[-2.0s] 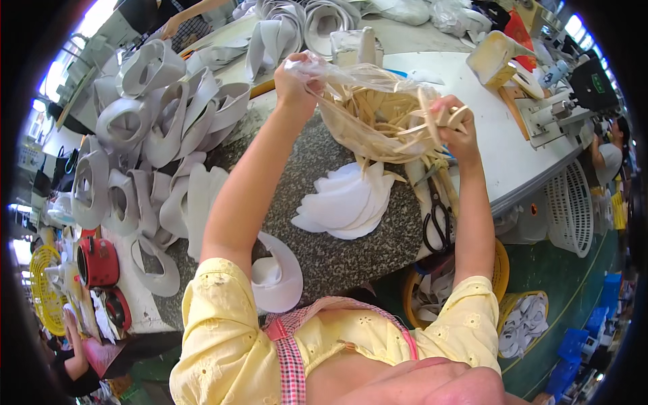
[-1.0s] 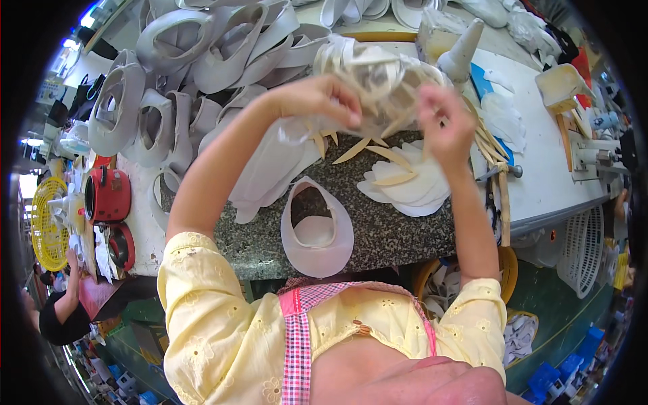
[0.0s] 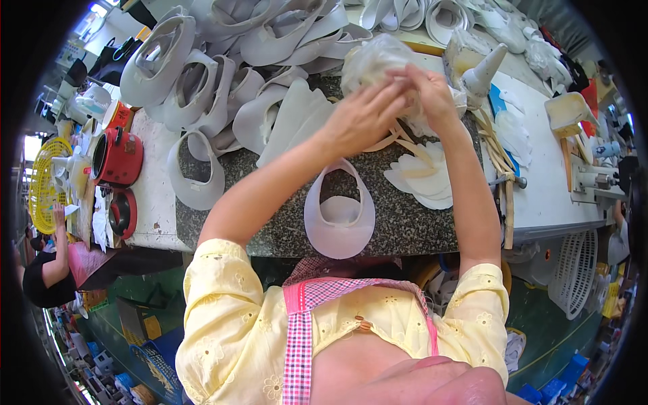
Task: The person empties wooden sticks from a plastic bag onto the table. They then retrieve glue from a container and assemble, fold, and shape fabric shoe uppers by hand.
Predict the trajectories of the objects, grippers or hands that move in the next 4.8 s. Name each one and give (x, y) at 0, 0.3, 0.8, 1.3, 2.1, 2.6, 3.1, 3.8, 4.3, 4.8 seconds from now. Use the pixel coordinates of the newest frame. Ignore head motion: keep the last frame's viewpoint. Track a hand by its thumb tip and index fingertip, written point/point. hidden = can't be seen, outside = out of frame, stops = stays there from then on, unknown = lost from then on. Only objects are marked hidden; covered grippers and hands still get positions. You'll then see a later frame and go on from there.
clear plastic bag of sticks: (383, 73) (436, 71) (462, 99) (476, 103) (462, 98) (489, 105) (496, 111) (469, 114) (467, 116) (454, 105)
bunch of wooden sticks: (385, 86) (434, 74) (461, 86) (475, 98) (454, 109) (480, 101) (492, 110) (461, 121) (455, 127) (433, 112)
left hand: (388, 123)/(410, 95) (371, 100)/(383, 91) (458, 95)/(452, 59) (483, 86)/(477, 65) (475, 65)/(467, 59) (461, 86)/(459, 77) (488, 101)/(497, 81) (455, 76)/(455, 52) (472, 103)/(452, 94) (422, 28)/(427, 23)
right hand: (402, 69)/(385, 78) (491, 38)/(475, 32) (488, 50)/(476, 48) (506, 66)/(483, 65) (487, 66)/(471, 64) (551, 85)/(545, 80) (516, 68)/(510, 62) (488, 97)/(491, 109) (477, 110)/(480, 112) (465, 91)/(463, 97)

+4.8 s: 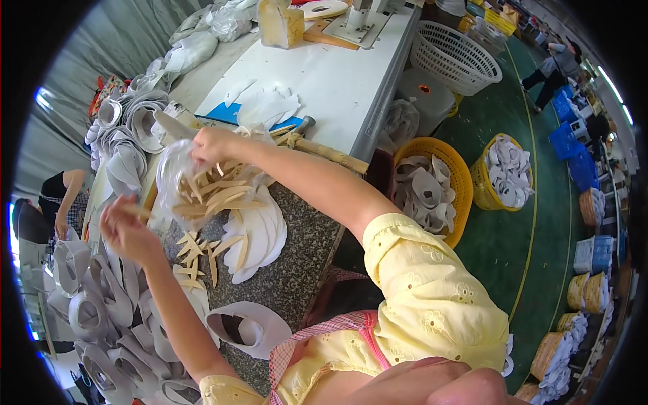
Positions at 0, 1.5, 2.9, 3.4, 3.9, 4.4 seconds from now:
clear plastic bag of sticks: (202, 180) (247, 112) (234, 134) (255, 118) (245, 122) (244, 126)
bunch of wooden sticks: (211, 194) (221, 114) (214, 200) (189, 228) stops
left hand: (120, 207)/(118, 199) (239, 118)/(218, 107) (211, 183)/(202, 167) (257, 144)/(229, 125) (268, 132)/(222, 104) (228, 133)/(226, 124)
right hand: (191, 164)/(200, 165) (252, 64)/(250, 76) (240, 101)/(224, 103) (268, 103)/(269, 83) (254, 86)/(239, 105) (258, 84)/(243, 98)

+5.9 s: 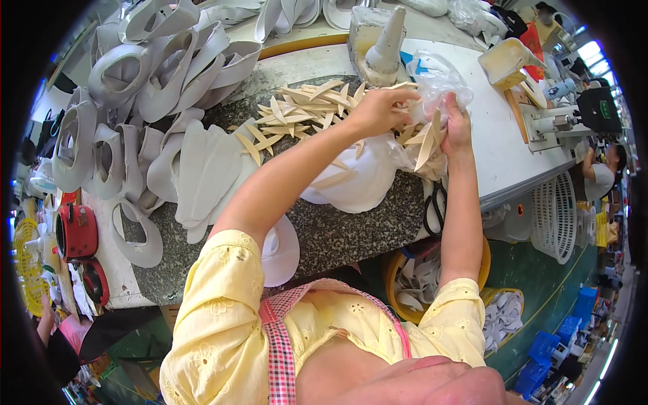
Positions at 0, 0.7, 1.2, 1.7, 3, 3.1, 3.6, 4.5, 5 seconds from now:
clear plastic bag of sticks: (430, 113) (436, 110) (437, 123) (435, 122) (462, 107) (462, 96) (451, 129) stops
white shoe upper with jeweled bow: (279, 251) (279, 251) (279, 251) (279, 251) (279, 251) (279, 251) (279, 251) (225, 266) (215, 310)
bunch of wooden sticks: (304, 109) (304, 109) (337, 114) (309, 110) (331, 103) stops
single flat wooden stick: hidden hidden hidden hidden (336, 62) (317, 86) (318, 217) hidden hidden
left hand: (410, 119)/(413, 94) (395, 96)/(392, 57) (339, 85)/(346, 79) (384, 93)/(391, 88) (356, 80)/(348, 68) (316, 97)/(306, 85) (299, 226)/(306, 221) (243, 204)/(235, 187) (207, 316)/(218, 247)
right hand: (449, 92)/(433, 91) (478, 109)/(451, 99) (490, 119)/(461, 99) (486, 122)/(457, 101) (501, 101)/(496, 101) (497, 93)/(493, 95) (322, 213)/(319, 201) (320, 121)/(322, 110) (290, 301)/(279, 274)

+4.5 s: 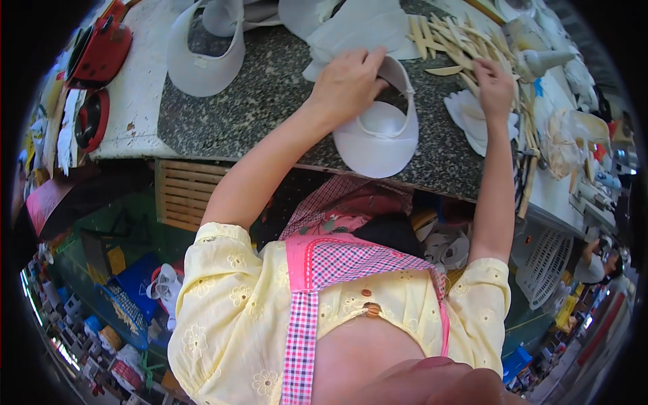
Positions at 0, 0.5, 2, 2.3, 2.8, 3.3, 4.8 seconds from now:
white shoe upper with jeweled bow: (377, 119) (401, 153) (439, 118) (422, 135) (428, 92) (415, 89) (371, 147)
left hand: (379, 78)/(383, 58) (352, 167)/(377, 94) (405, 142)/(418, 121) (389, 73)/(392, 81) (394, 110)/(394, 87) (366, 136)/(373, 115) (329, 187)/(359, 161)
right hand: (477, 63)/(480, 57) (424, 195)/(415, 162) (427, 135)/(410, 132) (408, 138)/(414, 122) (443, 122)/(443, 109) (414, 154)/(415, 142) (383, 187)/(377, 161)

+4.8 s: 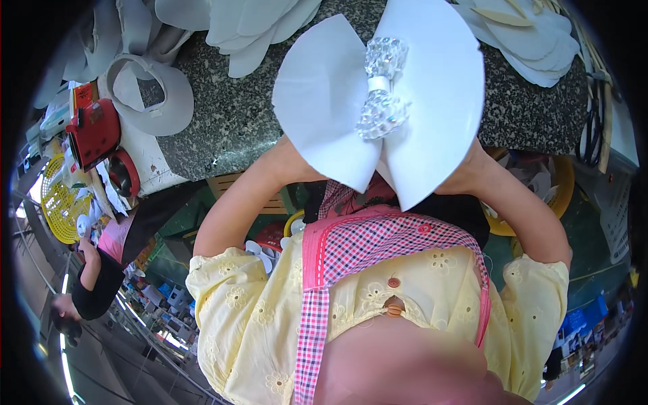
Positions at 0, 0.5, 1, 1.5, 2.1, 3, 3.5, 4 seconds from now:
white shoe upper with jeweled bow: (381, 101) (379, 95) (413, 75) (419, 68) (428, 67) (435, 38) (364, 44) (364, 44)
left hand: (349, 159)/(374, 122) (342, 151)/(364, 123) (357, 141)/(380, 116) (374, 136)/(388, 109) (384, 136)/(389, 111) (343, 77)/(324, 40) (275, 29)/(270, 22) unknown
right hand: (410, 151)/(378, 130) (416, 144)/(385, 118) (464, 66)/(451, 24) outside outside (443, 100)/(439, 86) (394, 143)/(388, 109) (272, 71)/(253, 5)

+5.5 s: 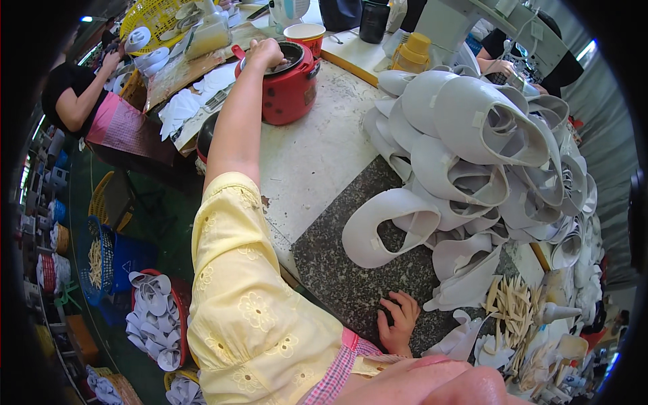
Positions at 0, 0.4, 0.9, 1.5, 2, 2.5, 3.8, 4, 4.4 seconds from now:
white shoe upper with jeweled bow: (458, 338) (458, 338) (458, 338) (458, 338) (460, 341) (435, 339) (459, 336) stops
flat white fabric insert: (281, 61) (276, 58) (256, 66) (366, 244) (500, 361) (468, 375) (432, 349) (450, 345) (445, 345)
left hand: (283, 63)/(275, 52) (273, 39)/(266, 41) (233, 63)/(236, 64) (324, 248)/(325, 245) (438, 341)/(443, 315) (426, 343)/(426, 342) (416, 338)/(437, 336) stops
right hand: (380, 313)/(383, 301) (380, 312)/(383, 302) (381, 310)/(384, 301) (365, 271)/(382, 236) (481, 360)/(497, 353) (458, 371)/(466, 371) (436, 352)/(443, 349) (447, 348)/(461, 341) (451, 347)/(455, 346)

